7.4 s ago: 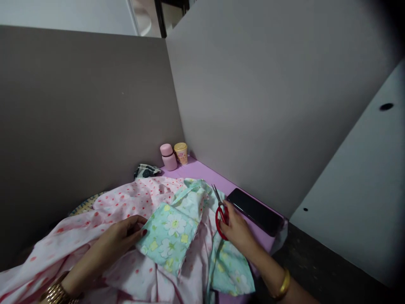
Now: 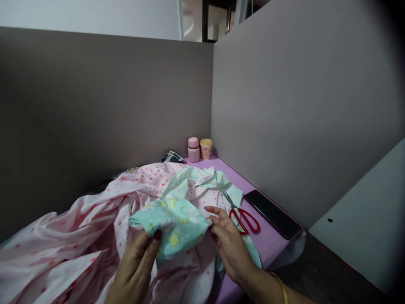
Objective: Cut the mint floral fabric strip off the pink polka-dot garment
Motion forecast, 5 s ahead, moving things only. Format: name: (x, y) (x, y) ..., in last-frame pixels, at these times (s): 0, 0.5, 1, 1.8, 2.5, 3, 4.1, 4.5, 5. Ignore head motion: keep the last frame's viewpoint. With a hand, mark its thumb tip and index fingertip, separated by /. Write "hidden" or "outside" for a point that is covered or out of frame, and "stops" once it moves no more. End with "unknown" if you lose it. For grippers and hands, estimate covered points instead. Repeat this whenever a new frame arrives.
mint floral fabric strip: (175, 218) (183, 236) (190, 104) (186, 200) (191, 208) stops
left hand: (160, 238)/(161, 226) (157, 254)/(155, 234) (154, 83)/(167, 85) (173, 208)/(169, 209) (172, 223)/(171, 218) (169, 234)/(167, 229) (168, 238)/(167, 234) (169, 233)/(168, 237) unknown
right hand: (207, 229)/(205, 210) (203, 257)/(188, 238) (228, 66)/(205, 77) (205, 225)/(203, 224) (202, 227)/(202, 235) (207, 223)/(203, 229) (207, 227)/(201, 224) (207, 226)/(203, 224) (209, 224)/(205, 231)

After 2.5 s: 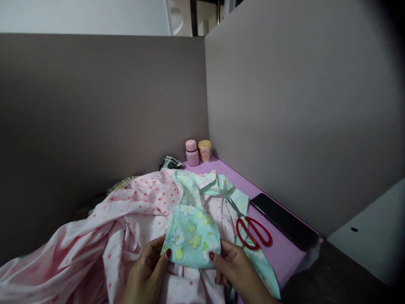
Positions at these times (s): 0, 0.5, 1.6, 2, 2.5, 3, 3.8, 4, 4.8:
left hand: (172, 249)/(171, 239) (169, 261)/(167, 253) (168, 266)/(167, 258) (169, 260)/(169, 263) unknown
right hand: (207, 252)/(208, 257) (212, 245)/(208, 249) (212, 248)/(206, 243) (213, 246)/(208, 243) (215, 247)/(211, 252) (214, 217)/(214, 216) (203, 214)/(204, 214) (202, 222)/(203, 219) (206, 222)/(207, 222)

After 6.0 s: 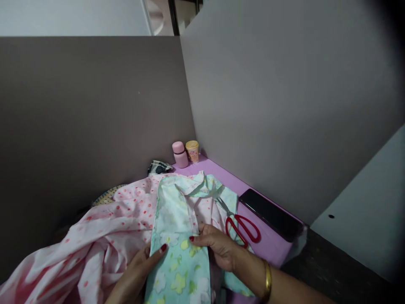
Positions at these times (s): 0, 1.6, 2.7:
mint floral fabric strip: (178, 243) (171, 247) (170, 263)
left hand: (167, 244)/(169, 244) outside/(174, 262) (142, 283)/(159, 259)

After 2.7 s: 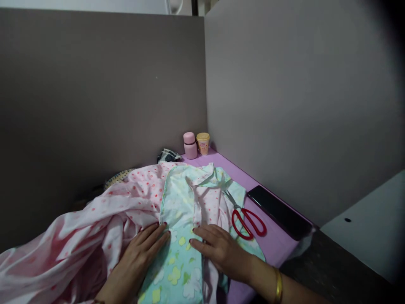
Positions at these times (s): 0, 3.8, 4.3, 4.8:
mint floral fabric strip: (179, 241) (178, 250) (182, 242) (183, 251)
right hand: (207, 247)/(190, 243) (201, 292)/(184, 257) (205, 287)/(186, 270) (204, 247)/(198, 239)

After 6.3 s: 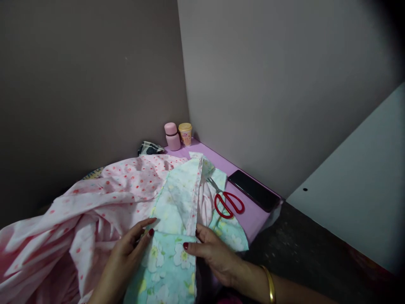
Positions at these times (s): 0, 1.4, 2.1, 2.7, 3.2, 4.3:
mint floral fabric strip: (170, 236) (178, 210) (179, 212) (179, 215) (181, 196) (182, 207)
left hand: (154, 231)/(154, 221) (155, 230)/(159, 225) (154, 226)/(155, 218) (152, 230)/(152, 220) (174, 216)/(180, 198) (164, 229)/(170, 200)
right hand: (185, 247)/(182, 230) (193, 222)/(192, 231) (195, 232)/(199, 235) (193, 243)/(200, 246) (181, 227)/(178, 203) (193, 228)/(184, 217)

